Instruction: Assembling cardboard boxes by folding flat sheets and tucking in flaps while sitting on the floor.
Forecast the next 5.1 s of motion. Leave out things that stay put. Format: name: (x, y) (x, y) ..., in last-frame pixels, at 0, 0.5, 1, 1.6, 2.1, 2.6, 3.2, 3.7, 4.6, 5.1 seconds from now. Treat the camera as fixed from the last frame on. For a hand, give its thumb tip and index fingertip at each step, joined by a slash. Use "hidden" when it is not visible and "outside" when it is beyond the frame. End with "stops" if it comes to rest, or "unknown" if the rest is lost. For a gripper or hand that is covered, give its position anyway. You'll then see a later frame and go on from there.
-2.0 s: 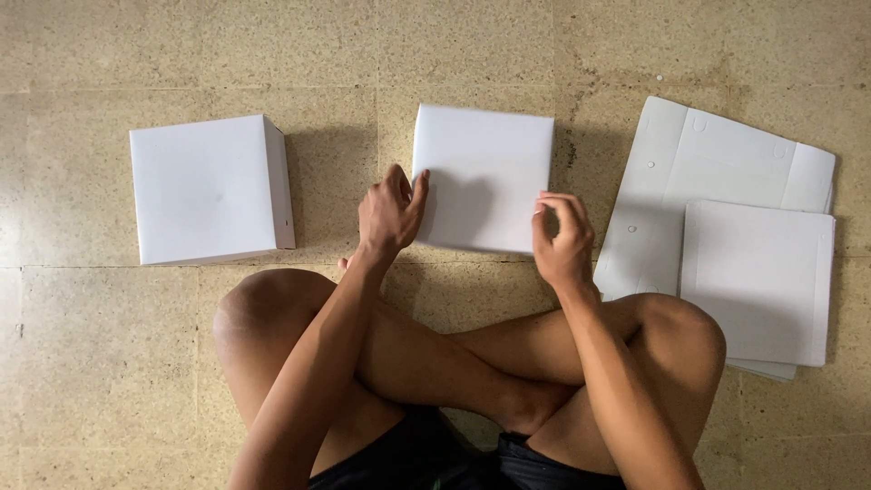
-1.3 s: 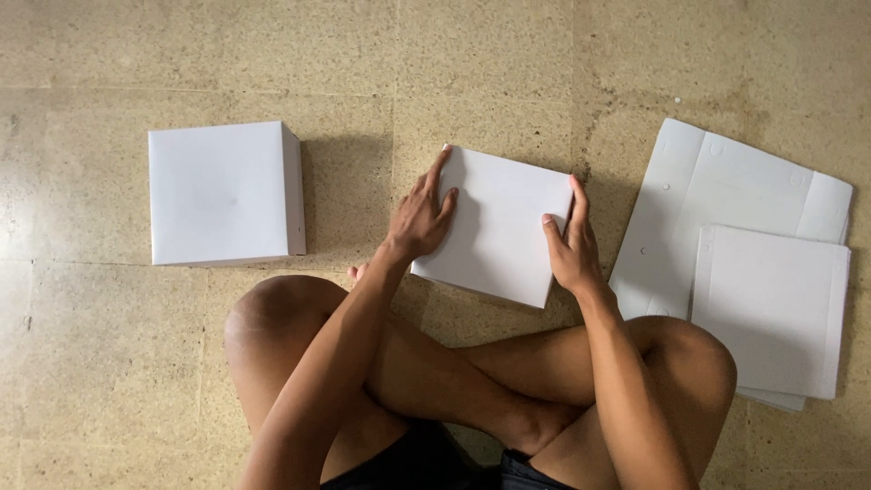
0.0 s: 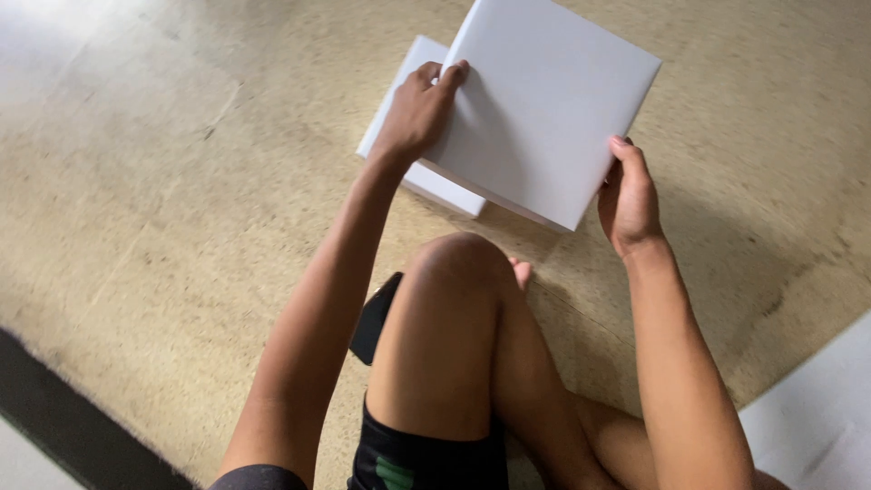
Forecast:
white cardboard box: (542, 106) (439, 103) (444, 104) (475, 81) stops
flat cardboard lid sheet: (837, 456) (837, 456) (837, 456) (837, 456) outside (824, 488) outside (840, 377) (666, 292) (646, 324)
left hand: (458, 66)/(454, 82) (370, 70)/(372, 115) (380, 64)/(380, 101) outside (666, 344)/(689, 333) (674, 318)/(693, 308) (672, 331)/(691, 321) (707, 333)/(702, 290) (685, 253)/(693, 204) (659, 254)/(693, 233)
right hand: (618, 142)/(590, 130) (502, 128)/(496, 119) (505, 131)/(499, 123) (689, 231)/(679, 219) (830, 432)/outside (796, 425)/(797, 433) (812, 429)/(814, 436) outside (776, 344)/(788, 334) (757, 346)/(786, 331)

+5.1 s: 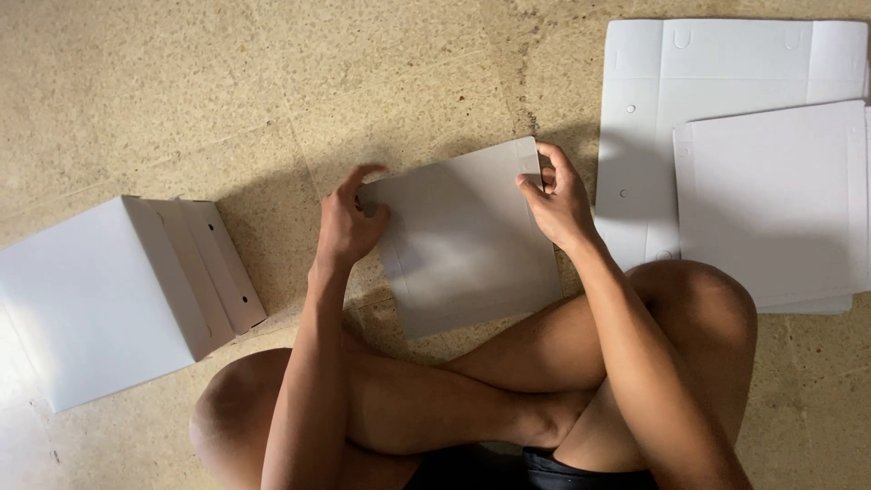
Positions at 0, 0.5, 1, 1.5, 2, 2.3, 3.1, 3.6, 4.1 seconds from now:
flat cardboard lid sheet: (465, 238) (453, 245) (451, 245) (453, 247) (449, 248) (447, 249) (443, 258) (445, 272) (444, 274)
left hand: (379, 212)/(382, 172) (392, 212)/(401, 186) (397, 206)/(401, 204) (397, 208)/(404, 204) (388, 211)/(397, 197) (390, 212)/(397, 196) (403, 213)/(410, 208) (409, 216)/(419, 218) (417, 239)/(415, 233)
right hand: (525, 183)/(532, 149) (488, 183)/(471, 161) (482, 180)/(472, 172) (487, 185)/(474, 174) (517, 173)/(510, 162) (516, 175)/(506, 161) (478, 188)/(462, 181) (479, 193)/(477, 193) (483, 206)/(473, 190)

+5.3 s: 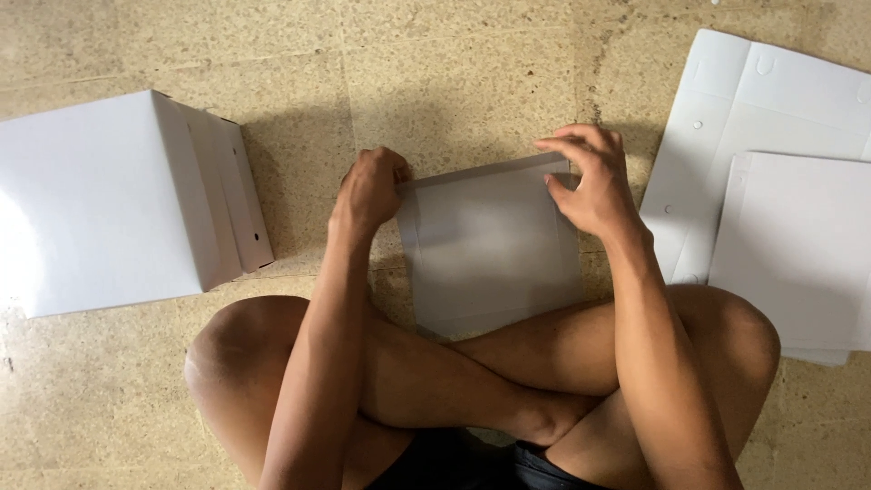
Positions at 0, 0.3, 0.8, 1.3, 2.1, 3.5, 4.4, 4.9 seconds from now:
flat cardboard lid sheet: (490, 248) (495, 253) (488, 252) (495, 241) (464, 216) (488, 211) (489, 222) (480, 218)
left hand: (389, 190)/(410, 182) (440, 199)/(461, 183) (448, 216)/(458, 209) (431, 177)/(440, 165) (429, 159)/(438, 133) (409, 151)/(423, 124) (432, 165)/(437, 155) (429, 155)/(445, 135)
right hand: (549, 182)/(539, 148) (533, 180)/(518, 169) (522, 199)/(514, 176) (545, 158)/(542, 152) (525, 169)/(535, 152) (563, 159)/(563, 129) (550, 173)/(553, 153) (537, 156)/(534, 104)

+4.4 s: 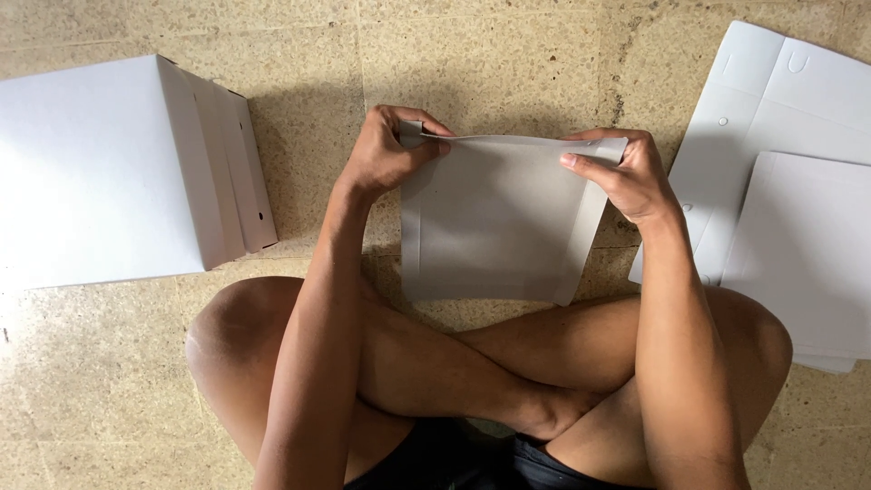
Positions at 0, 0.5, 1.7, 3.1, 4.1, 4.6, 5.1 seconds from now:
flat cardboard lid sheet: (499, 212) (489, 208) (491, 209) (512, 194) (484, 218) (488, 212) (486, 220)
left hand: (445, 150)/(452, 140) (441, 140)/(458, 121) (457, 132)/(461, 137) (447, 140)/(426, 93) (466, 152)/(474, 137) (413, 150)/(417, 131) (411, 152)/(414, 159)
right hand: (564, 165)/(568, 145) (551, 146)/(551, 93) (539, 133)/(535, 136) (493, 104)/(490, 101) (547, 152)/(543, 124) (551, 141)/(539, 129) (551, 142)/(539, 143)

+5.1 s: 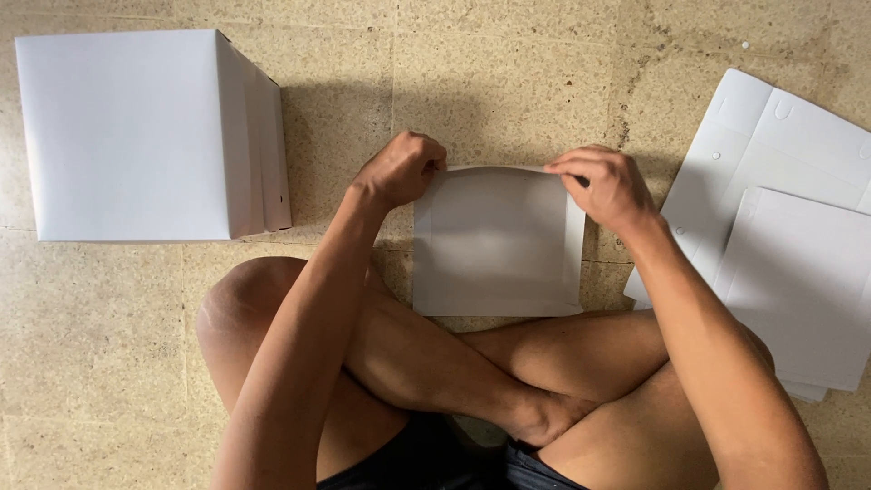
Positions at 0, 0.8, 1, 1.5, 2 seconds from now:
left hand: (432, 169)/(435, 175) (429, 178)/(443, 177) (436, 185)/(456, 180) (446, 210)/(470, 169) (448, 155)/(455, 152)
right hand: (561, 173)/(551, 173) (573, 171)/(548, 159) (557, 189)/(535, 174) (530, 201)/(507, 167) (520, 155)/(514, 152)

